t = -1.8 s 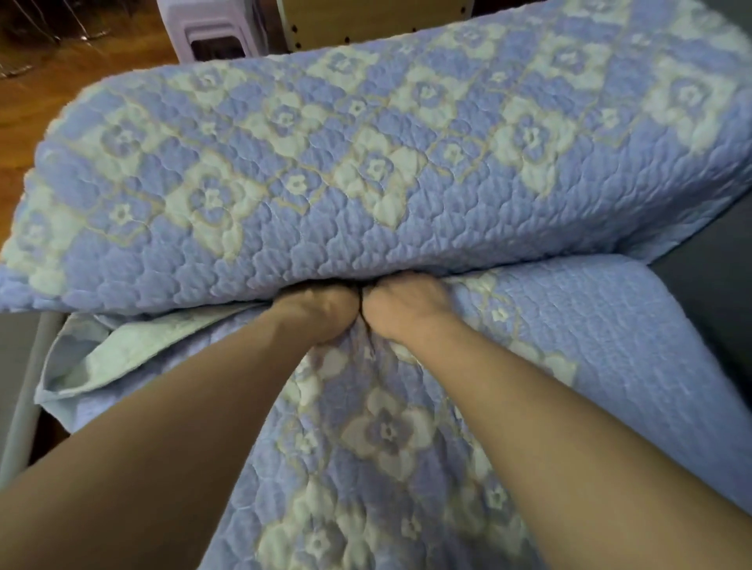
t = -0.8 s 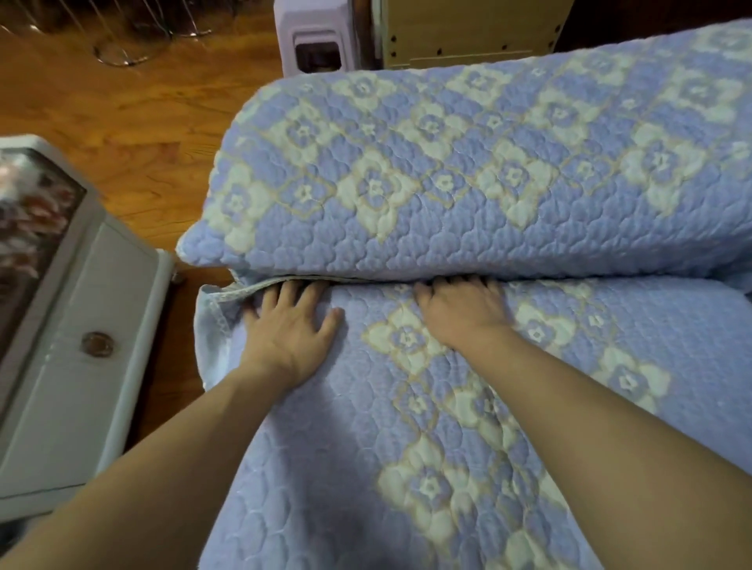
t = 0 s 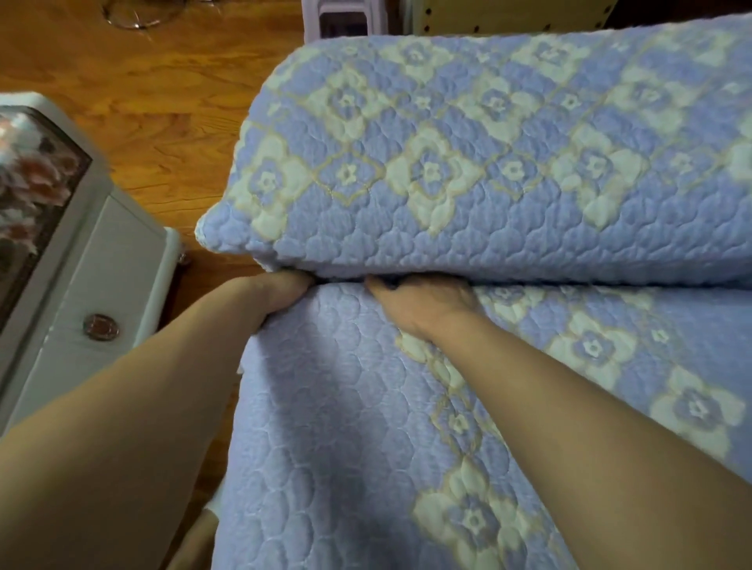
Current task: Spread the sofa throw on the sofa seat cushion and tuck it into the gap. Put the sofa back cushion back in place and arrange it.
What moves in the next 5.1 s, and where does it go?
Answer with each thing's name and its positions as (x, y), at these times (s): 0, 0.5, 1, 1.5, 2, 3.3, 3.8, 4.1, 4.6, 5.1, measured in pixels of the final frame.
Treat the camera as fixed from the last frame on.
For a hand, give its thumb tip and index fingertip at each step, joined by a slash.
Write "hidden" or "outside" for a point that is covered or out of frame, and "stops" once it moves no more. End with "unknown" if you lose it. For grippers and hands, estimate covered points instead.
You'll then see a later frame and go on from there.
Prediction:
purple quilted floral sofa throw: (470, 470) (507, 531) outside outside outside stops
left hand: (312, 263)/(307, 266) (350, 322)/(331, 302) (410, 470)/(447, 411) outside unknown
right hand: (370, 274)/(393, 263) (566, 414)/(584, 368) (554, 403)/(578, 369) unknown

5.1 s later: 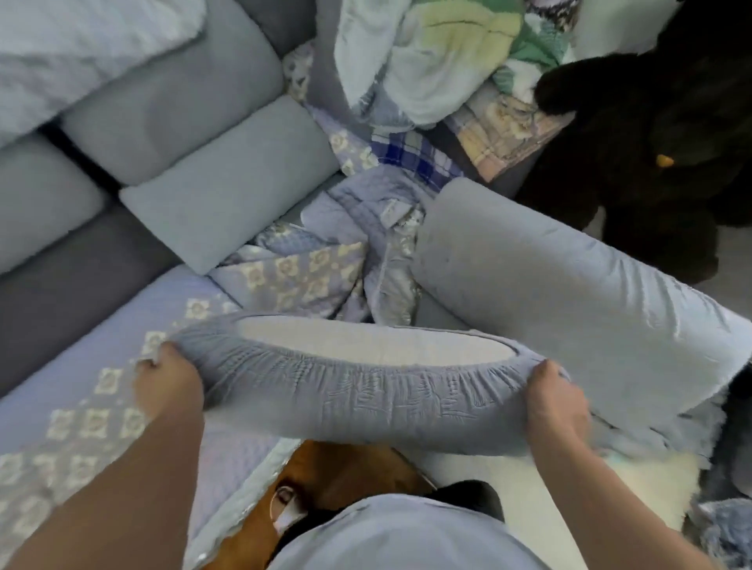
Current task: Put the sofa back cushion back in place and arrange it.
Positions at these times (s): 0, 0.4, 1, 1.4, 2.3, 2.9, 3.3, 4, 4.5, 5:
gray sofa back cushion: (370, 390) (111, 495) outside outside outside outside outside outside outside outside
left hand: (161, 355)/(163, 367) outside outside outside outside outside outside outside outside outside
right hand: (558, 370)/(548, 396) (210, 359)/(242, 367) outside outside outside outside outside outside outside outside

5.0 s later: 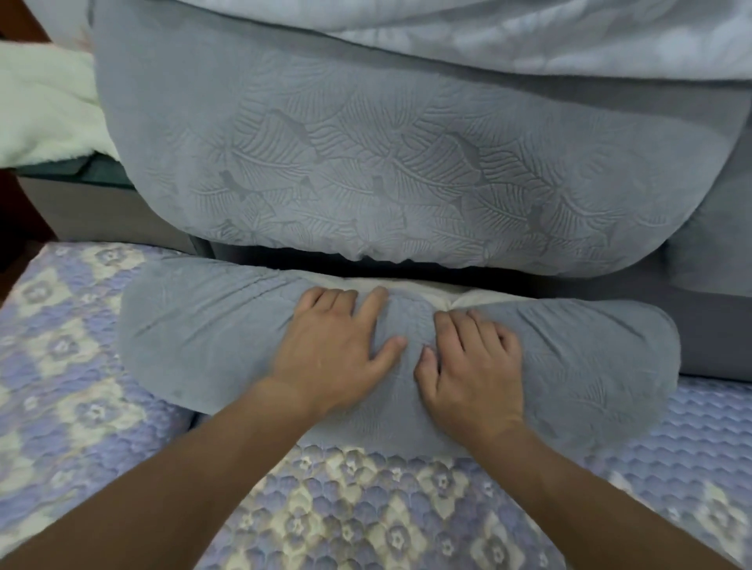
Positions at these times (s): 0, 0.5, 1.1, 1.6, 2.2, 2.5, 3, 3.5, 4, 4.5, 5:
gray sofa back cushion: (402, 358) (397, 346) (391, 338) (395, 356) (442, 356) (435, 359) outside stops
left hand: (397, 337)/(373, 299) (385, 305)/(356, 273) (312, 258)/(286, 251) (408, 366)/(361, 311) (483, 368)/(420, 330) (436, 357)/(401, 318) outside unknown
right hand: (431, 346)/(448, 318) (426, 286)/(443, 297) (422, 268)/(440, 282) (502, 404)/(518, 367) (647, 348)/(606, 349) (567, 339)/(540, 349) outside unknown

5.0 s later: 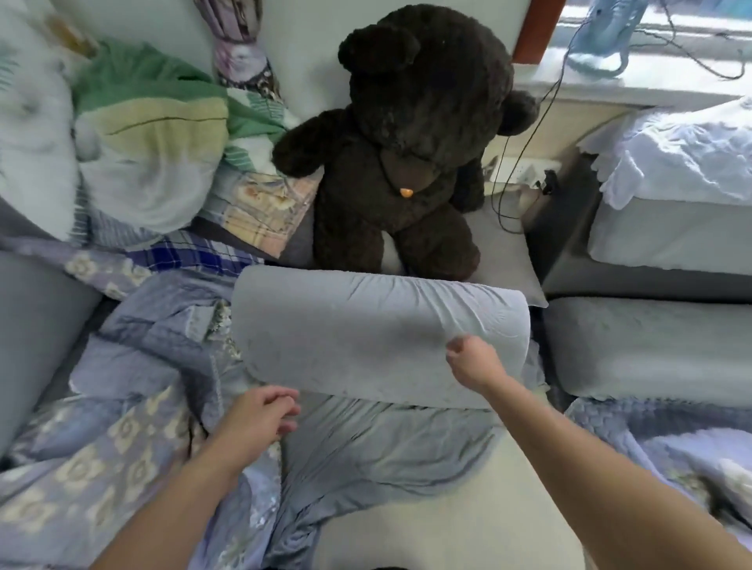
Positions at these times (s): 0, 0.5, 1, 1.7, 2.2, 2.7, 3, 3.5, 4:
gray sofa back cushion: (378, 335) (392, 348) (386, 396) (413, 430) (402, 459) (418, 492) outside outside outside
left hand: (286, 402)/(299, 400) (273, 484)/(281, 485) (338, 444)/(336, 417) (377, 431)/(379, 414) (356, 464)/(359, 459) (354, 497)/(353, 495) outside outside unknown
right hand: (454, 357)/(449, 362) (423, 313)/(439, 301) (446, 410)/(443, 412) (496, 467)/(500, 466) (494, 534)/(484, 496) (517, 505)/(510, 497) outside/(376, 568) outside outside

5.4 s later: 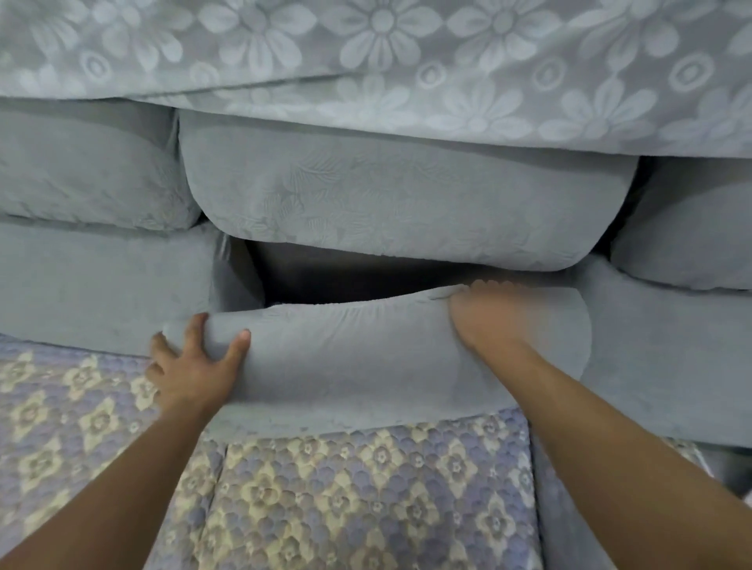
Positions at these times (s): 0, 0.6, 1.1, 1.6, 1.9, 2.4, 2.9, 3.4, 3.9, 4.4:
purple quilted floral sofa throw: (259, 494) (259, 494) (259, 494) (259, 494) (259, 494) (259, 494) (326, 544) outside outside outside
gray sofa back cushion: (370, 358) (395, 336) (389, 332) (395, 309) stops
left hand: (252, 333)/(210, 317) (284, 250)/(265, 248) (349, 259)/(335, 242) (301, 389)/(275, 397) (298, 365)/(287, 368) (326, 477)/(320, 460) outside outside outside outside
right hand: (471, 297)/(480, 312) (462, 270)/(478, 280) (456, 287)/(476, 269) (462, 437)/(484, 416) (449, 407)/(472, 395) (453, 471)/(457, 447) outside outside outside outside

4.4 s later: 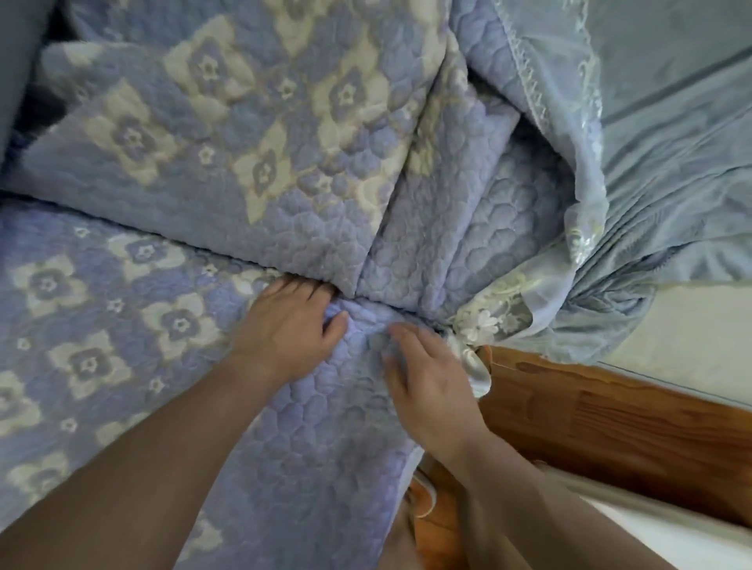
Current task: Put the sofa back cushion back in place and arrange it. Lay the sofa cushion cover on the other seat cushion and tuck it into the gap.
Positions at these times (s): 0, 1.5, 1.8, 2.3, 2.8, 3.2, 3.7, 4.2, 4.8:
purple quilted floral sofa throw: (153, 376) (159, 360) (156, 405) (131, 445) (161, 364) stops
gray seat cushion cover: (681, 165) (681, 165) (681, 165) (681, 165) (681, 165) (681, 165) (681, 165) (725, 153) (708, 195)
left hand: (339, 311)/(323, 304) (374, 301)/(348, 286) (342, 337)/(329, 307) (315, 400)/(301, 369) outside outside outside/(735, 271) outside (722, 475)/(727, 432)
right hand: (396, 357)/(392, 338) (464, 349)/(467, 354) (365, 338)/(376, 312) (398, 362)/(399, 353) outside outside outside outside outside

